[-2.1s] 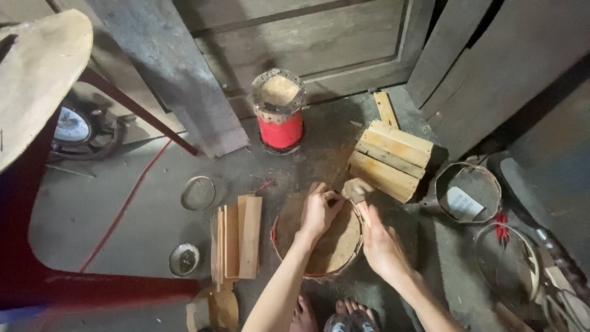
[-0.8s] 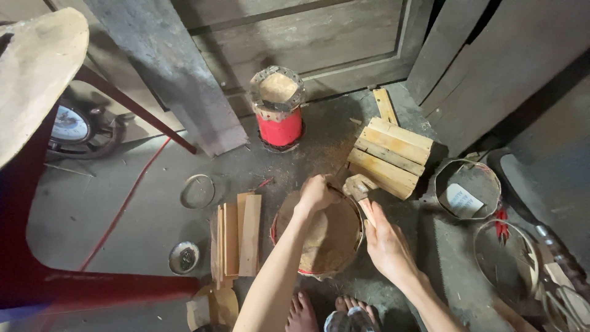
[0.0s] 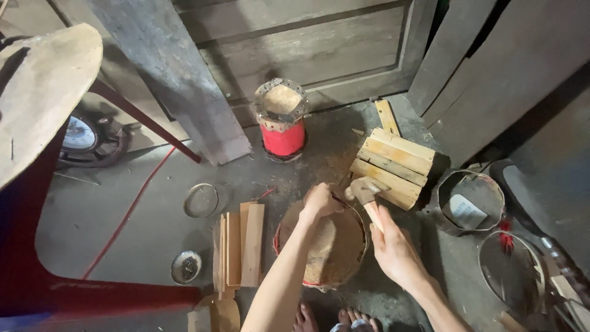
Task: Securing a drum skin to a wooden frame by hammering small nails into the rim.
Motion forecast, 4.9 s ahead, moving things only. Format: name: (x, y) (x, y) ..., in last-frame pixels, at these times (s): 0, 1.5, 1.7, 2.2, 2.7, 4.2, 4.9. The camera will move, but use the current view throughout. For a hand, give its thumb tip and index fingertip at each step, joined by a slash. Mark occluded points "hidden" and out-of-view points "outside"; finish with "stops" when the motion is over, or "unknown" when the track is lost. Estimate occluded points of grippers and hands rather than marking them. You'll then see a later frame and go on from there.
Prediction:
claw hammer with wooden handle: (373, 213) (387, 228) (411, 248) (395, 286) (402, 278) stops
left hand: (339, 210)/(342, 202) (337, 208)/(340, 196) (332, 207)/(333, 197) (332, 217)/(331, 199) (336, 217)/(332, 200) (335, 209)/(331, 203) (332, 215)/(327, 207)
right hand: (373, 230)/(373, 217) (383, 244)/(386, 225) (404, 263)/(416, 241) (392, 300)/(392, 295) (359, 211)/(357, 200) (354, 205)/(352, 201) (355, 209)/(354, 206)

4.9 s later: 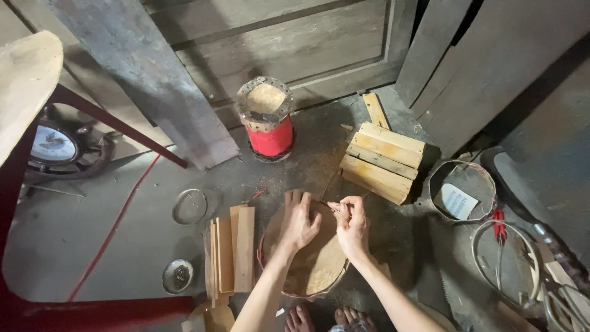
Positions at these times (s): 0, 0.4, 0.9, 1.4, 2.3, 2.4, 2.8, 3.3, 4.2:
left hand: (320, 214)/(315, 205) (320, 212)/(315, 204) (321, 212)/(314, 206) (324, 208)/(325, 195) (329, 205)/(328, 200) (329, 205)/(326, 199) (330, 204)/(326, 200) (330, 204)/(325, 199) (333, 210)/(332, 207)

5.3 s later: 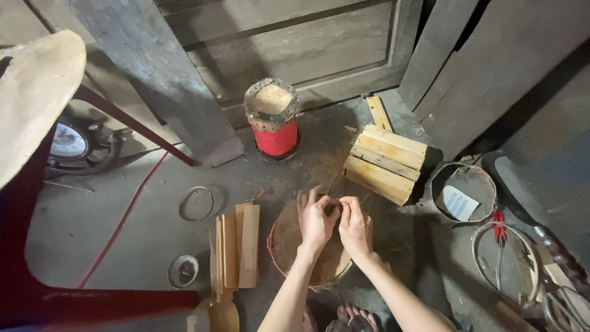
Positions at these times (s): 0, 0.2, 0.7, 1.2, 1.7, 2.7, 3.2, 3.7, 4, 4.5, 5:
claw hammer with wooden handle: hidden hidden (397, 294) (390, 282) (402, 259) (353, 220) (353, 217) (359, 220) (364, 223) (354, 224) (356, 216)
right hand: (345, 205)/(340, 202) (346, 204)/(340, 199) (394, 229)/(393, 219) (386, 291)/(395, 282) (398, 268)/(403, 271) (361, 240)/(358, 209) (361, 239)/(359, 210) (363, 239)/(363, 211) (367, 241)/(369, 216) (357, 240)/(359, 214) (360, 234)/(361, 209)

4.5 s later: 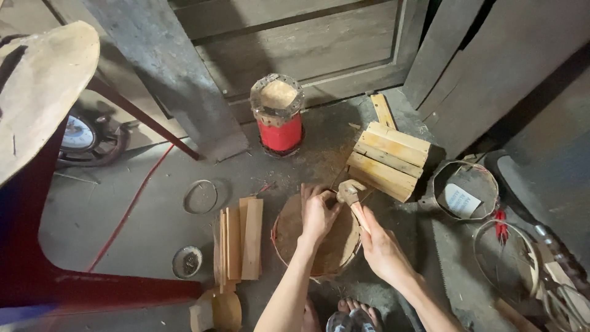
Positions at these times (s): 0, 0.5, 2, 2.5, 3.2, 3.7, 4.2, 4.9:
claw hammer with wooden handle: (360, 217) (363, 209) (362, 210) (366, 207) (365, 208) (369, 204) (367, 211) (412, 275)
right hand: (362, 234)/(364, 209) (365, 227)/(366, 204) (365, 227)/(362, 198) (367, 228)/(368, 198) (369, 229)/(367, 196) (369, 226)/(371, 195) (371, 232)/(372, 204) (411, 292)/(416, 263)

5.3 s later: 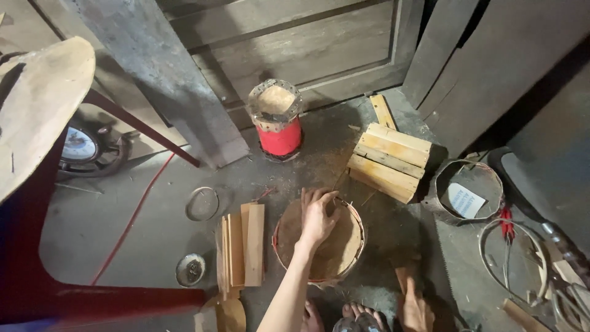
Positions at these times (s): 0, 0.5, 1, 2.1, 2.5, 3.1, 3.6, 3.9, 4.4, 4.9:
left hand: (338, 211)/(338, 194) (338, 213)/(337, 194) (329, 213)/(333, 187) (282, 232)/(280, 216) (279, 228)/(281, 215) (283, 231)/(283, 218) (289, 221)/(283, 209) (297, 196)/(298, 195) (307, 198)/(308, 196) (306, 196)/(298, 184)
right hand: (407, 289)/(410, 279) (348, 211)/(345, 200) (346, 208)/(341, 201) (341, 209)/(337, 203) (341, 203)/(338, 200) (349, 205)/(347, 203) (353, 205)/(351, 201) (367, 213)/(366, 211) (361, 218)/(361, 214) (364, 213)/(366, 210)

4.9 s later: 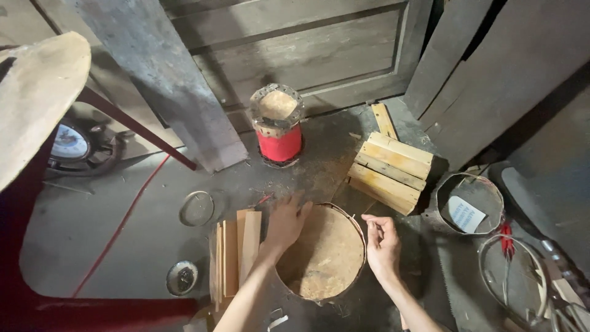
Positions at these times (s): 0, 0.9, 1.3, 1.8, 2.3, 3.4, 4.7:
left hand: (310, 206)/(302, 193) (347, 294)/(334, 247) (347, 293)/(334, 247) (347, 291)/(335, 246) (347, 285)/(337, 243) (350, 250)/(340, 221) (345, 225)/(344, 223)
right hand: (370, 226)/(371, 223) (365, 229)/(365, 227) (363, 230)/(364, 228) (359, 229)/(360, 229) (358, 232)/(361, 229) (358, 231)/(361, 228) (351, 220)/(348, 217)

